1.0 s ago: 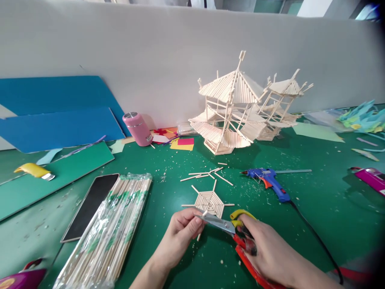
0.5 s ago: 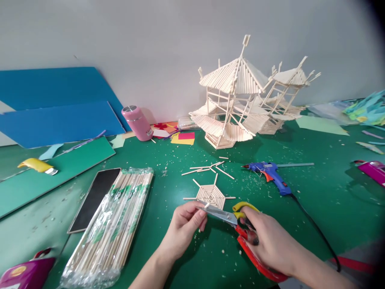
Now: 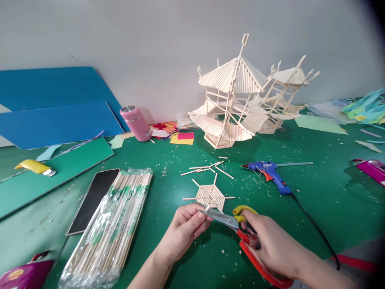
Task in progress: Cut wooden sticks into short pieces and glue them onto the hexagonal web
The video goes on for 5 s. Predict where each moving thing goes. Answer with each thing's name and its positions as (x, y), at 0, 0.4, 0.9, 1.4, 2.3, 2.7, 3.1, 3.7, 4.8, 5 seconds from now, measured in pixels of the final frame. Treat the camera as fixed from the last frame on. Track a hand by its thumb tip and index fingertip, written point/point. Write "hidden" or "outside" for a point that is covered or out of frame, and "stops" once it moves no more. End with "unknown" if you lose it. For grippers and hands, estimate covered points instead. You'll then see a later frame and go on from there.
scissors with red and yellow handles: (243, 230) (241, 231) (240, 228) (240, 226) (240, 223) (240, 226) (240, 226) (239, 225) (237, 223) (238, 227)
left hand: (205, 213)/(211, 221) (204, 220)/(211, 235) (202, 215)/(210, 226) (202, 216)/(210, 225) (202, 210)/(209, 217) (201, 211)/(208, 223) (201, 214)/(208, 226) (201, 214)/(208, 227) (201, 214)/(207, 224) (200, 215)/(207, 232)
right hand: (244, 243)/(245, 234) (246, 245)/(244, 235) (244, 239)/(242, 230) (243, 237)/(239, 226) (243, 234)/(242, 228) (242, 237)/(241, 231) (244, 239)/(244, 232) (240, 236)/(240, 229) (238, 233)/(240, 227) (238, 237)/(239, 230)

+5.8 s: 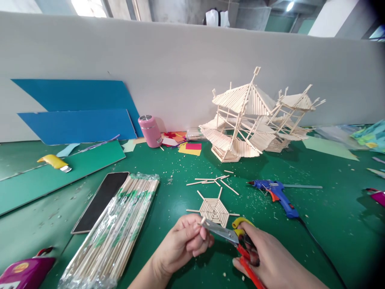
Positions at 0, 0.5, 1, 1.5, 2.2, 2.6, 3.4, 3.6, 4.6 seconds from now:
scissors with red and yellow handles: (242, 243) (271, 232) (252, 245) (247, 259) (241, 278) (239, 278) (244, 267) (248, 270) (245, 273)
short wooden stick: (203, 222) (206, 213) (212, 216) (212, 219) (209, 222) (209, 221) (210, 217) (212, 218) (214, 220)
left hand: (201, 223)/(205, 238) (205, 214)/(211, 225) (211, 219)/(215, 230) (209, 228)/(214, 234) (205, 232)/(210, 244) (207, 230)/(210, 243) (207, 227)/(210, 231) (209, 227)/(213, 233) (211, 221)/(215, 237)
right hand: (238, 259)/(242, 248) (260, 240)/(262, 224) (246, 263)/(249, 251) (242, 276)/(251, 278) (256, 283)/outside (254, 276)/outside outside outside outside

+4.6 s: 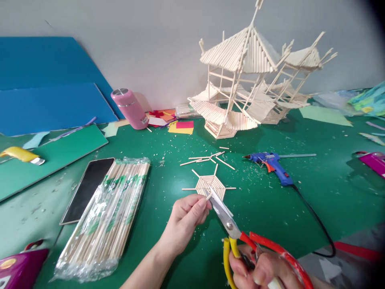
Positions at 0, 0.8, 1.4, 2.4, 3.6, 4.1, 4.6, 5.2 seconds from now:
scissors with red and yellow handles: (240, 240) (273, 204) (268, 193) (250, 224) (251, 225) (263, 194) stops
short wooden stick: (208, 197) (209, 201) (208, 198) (206, 205) (211, 209) (207, 194) (213, 201) (200, 188)
left hand: (205, 198)/(210, 213) (208, 201)/(214, 214) (210, 200)/(214, 208) (213, 207)/(217, 218) (210, 207)/(218, 220) (207, 197)/(213, 201) (212, 205)/(223, 196) (200, 193)/(202, 195)
right hand: (258, 284)/(247, 274) (267, 215)/(269, 199) (263, 204)/(267, 185) (244, 241)/(247, 226) (246, 236)/(247, 224) (266, 199)/(269, 185) (216, 203)/(215, 206) (269, 156)/(270, 164)

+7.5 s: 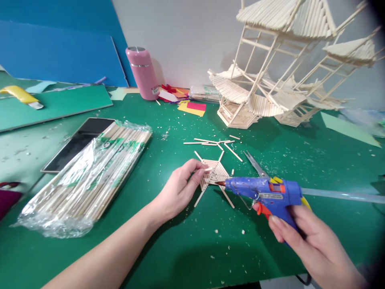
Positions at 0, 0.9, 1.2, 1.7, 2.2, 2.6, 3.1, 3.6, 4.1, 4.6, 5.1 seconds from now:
blue hot glue gun: (276, 196) (259, 198) stops
left hand: (205, 170)/(211, 172) (206, 174)/(209, 181) stops
right hand: (275, 224)/(264, 206) (258, 222)/(252, 200) (259, 220)/(252, 202) (259, 220)/(253, 202) (259, 220)/(253, 202) (258, 221)/(251, 203) (259, 219)/(252, 202) (260, 219)/(253, 200) (259, 221)/(253, 199) (261, 223)/(255, 200) (259, 220)/(253, 197)

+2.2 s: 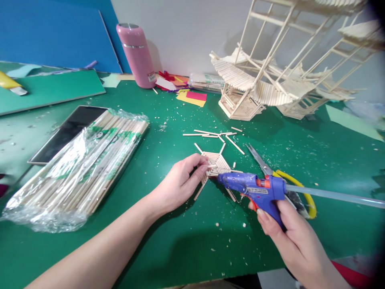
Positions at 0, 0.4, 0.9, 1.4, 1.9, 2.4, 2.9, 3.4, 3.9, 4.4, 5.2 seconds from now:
blue hot glue gun: (262, 190) (261, 191) (262, 189) (263, 188) (261, 189) (264, 190) (262, 189) (263, 190) (268, 191) (270, 192) (277, 195)
right hand: (261, 214)/(255, 195) (260, 215)/(253, 197) (262, 213)/(254, 195) (262, 213)/(255, 193) (262, 215)/(255, 193) (263, 217)/(258, 193) (262, 214)/(256, 191) (263, 214)/(257, 191) (267, 217)/(261, 193) (269, 219)/(262, 193) (275, 223)/(268, 206)

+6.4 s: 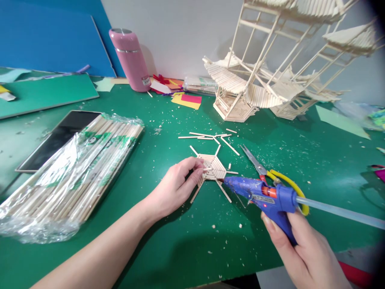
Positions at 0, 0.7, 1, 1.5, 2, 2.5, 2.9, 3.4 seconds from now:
blue hot glue gun: (273, 199) (298, 170) (287, 161) stops
short wooden stick: (207, 169) (207, 169) (207, 170) (210, 177) (211, 178) (210, 178) (209, 179) (212, 180)
left hand: (203, 170)/(204, 176) (203, 170)/(206, 175) (205, 173)/(207, 175) (210, 180)/(211, 185) (199, 170)/(206, 169) (202, 172)/(207, 170) (202, 173)/(208, 172) (205, 179)/(208, 175)
right hand: (271, 225)/(264, 213) (296, 186)/(292, 178) (293, 170)/(295, 163) (219, 181)/(211, 179) (224, 179)/(221, 183) (223, 179)/(218, 185) (221, 181)/(216, 184) (224, 183)/(222, 181)

